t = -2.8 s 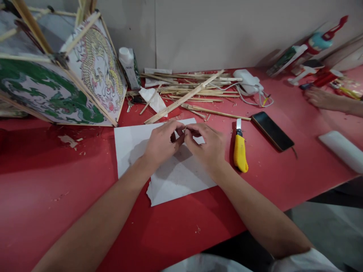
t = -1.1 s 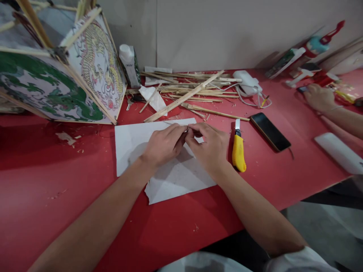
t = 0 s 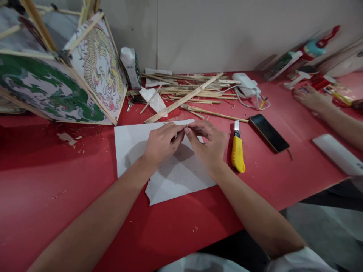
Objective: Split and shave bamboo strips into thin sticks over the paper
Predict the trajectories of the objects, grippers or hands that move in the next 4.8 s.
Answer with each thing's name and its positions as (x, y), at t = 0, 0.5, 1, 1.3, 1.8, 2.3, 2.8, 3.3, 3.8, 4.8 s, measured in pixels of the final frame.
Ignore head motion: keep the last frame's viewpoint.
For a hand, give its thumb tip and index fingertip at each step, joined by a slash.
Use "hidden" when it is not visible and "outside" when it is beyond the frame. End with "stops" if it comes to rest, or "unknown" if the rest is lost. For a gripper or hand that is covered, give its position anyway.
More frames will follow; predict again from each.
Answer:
short flat bamboo strip: (185, 129) (186, 128) (186, 128) (185, 128) (186, 129) (185, 129) (185, 131) (186, 131) (186, 131) (156, 116)
left hand: (183, 130)/(186, 131) (184, 130)/(184, 131) (184, 130)/(184, 132) (185, 131)/(184, 134) (183, 132)/(181, 133) (183, 130)/(181, 132) (182, 130)/(180, 132) (183, 131)/(182, 134) (183, 130)/(180, 132) (146, 104)/(146, 118)
right hand: (187, 130)/(188, 127) (190, 128)/(186, 127) (190, 128)/(186, 128) (189, 130)/(187, 129) (188, 131)/(187, 131) (189, 130)/(188, 130) (189, 131)/(189, 134) (188, 126)/(191, 140) (189, 130)/(194, 141) (207, 120)/(206, 133)

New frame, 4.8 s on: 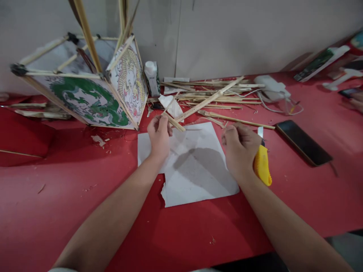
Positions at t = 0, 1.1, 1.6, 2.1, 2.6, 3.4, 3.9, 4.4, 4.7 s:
short flat bamboo strip: (174, 122) (177, 127) (178, 131) (191, 130) (193, 129) (193, 129) (192, 131) (195, 128) (195, 128)
thin bamboo sliver: hidden (221, 118) (193, 114) stops
left hand: (166, 111)/(165, 124) (173, 116)/(169, 122) (177, 117)/(174, 124) (186, 121)/(186, 124) (194, 128)/(190, 130) (190, 129)/(189, 133) (188, 132)/(187, 134) (195, 129)/(190, 134) (192, 130)/(189, 134)
right hand: (227, 127)/(226, 140) (207, 133)/(208, 141) (206, 133)/(200, 129) (196, 140)/(194, 142) (197, 138)/(197, 143) (198, 140)/(197, 144) (197, 143)/(196, 146) (196, 138)/(198, 144) (198, 140)/(199, 143)

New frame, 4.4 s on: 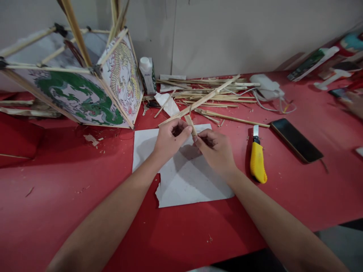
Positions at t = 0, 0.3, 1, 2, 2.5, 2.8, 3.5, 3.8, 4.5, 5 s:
short flat bamboo strip: (191, 126) (191, 127) (191, 125) (192, 123) (194, 124) (196, 123) (190, 130) (197, 129) (203, 128) (207, 126)
left hand: (192, 127)/(187, 132) (189, 129)/(186, 133) (192, 124)/(188, 132) (198, 131)/(191, 134) (193, 132)/(188, 137) (184, 123)/(182, 128) (189, 120)/(182, 122) (198, 129)/(186, 132) (196, 128)/(190, 136) (195, 129)/(191, 135)
right hand: (193, 137)/(195, 143) (195, 138)/(195, 142) (194, 135)/(194, 140) (196, 133)/(195, 135) (197, 133)/(195, 134) (199, 131)/(198, 133) (196, 134)/(194, 136) (206, 127)/(204, 130) (215, 124)/(210, 127) (220, 122)/(219, 127)

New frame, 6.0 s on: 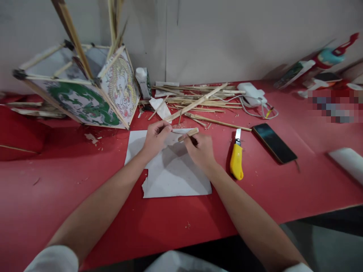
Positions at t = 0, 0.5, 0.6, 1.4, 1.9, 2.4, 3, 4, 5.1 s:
short flat bamboo strip: (189, 134) (180, 138) (180, 138) (189, 138) (183, 144) (181, 143) (176, 146) (174, 151) (196, 135)
left hand: (172, 127)/(170, 133) (169, 141)/(158, 144) (167, 140)/(157, 144) (169, 142)/(161, 144) (168, 140)/(161, 144) (169, 140)/(161, 145) (169, 141)/(162, 145) (169, 141)/(162, 145) (172, 139)/(168, 147)
right hand: (183, 135)/(184, 145) (179, 141)/(181, 147) (178, 140)/(181, 146) (186, 141)/(189, 146) (181, 148)/(185, 153) (181, 147)/(184, 152) (179, 148)/(181, 151) (178, 150)/(179, 154) (193, 133)/(193, 144)

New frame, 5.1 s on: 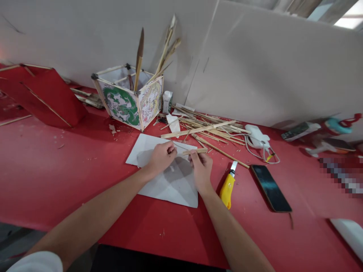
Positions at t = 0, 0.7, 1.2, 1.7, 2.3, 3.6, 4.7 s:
short flat bamboo strip: (195, 152) (192, 154) (192, 154) (187, 157) (189, 153) stops
left hand: (175, 149)/(169, 154) (183, 163)/(196, 153) (181, 160)/(191, 150) (185, 163)/(187, 154) (180, 152)/(177, 153) (179, 156)/(179, 157) (181, 156)/(179, 156)
right hand: (193, 149)/(191, 158) (199, 149)/(197, 157) (197, 150)/(195, 160) (190, 153)/(188, 162) (190, 152)/(188, 155) (191, 151)/(191, 154) (192, 150)/(190, 150)

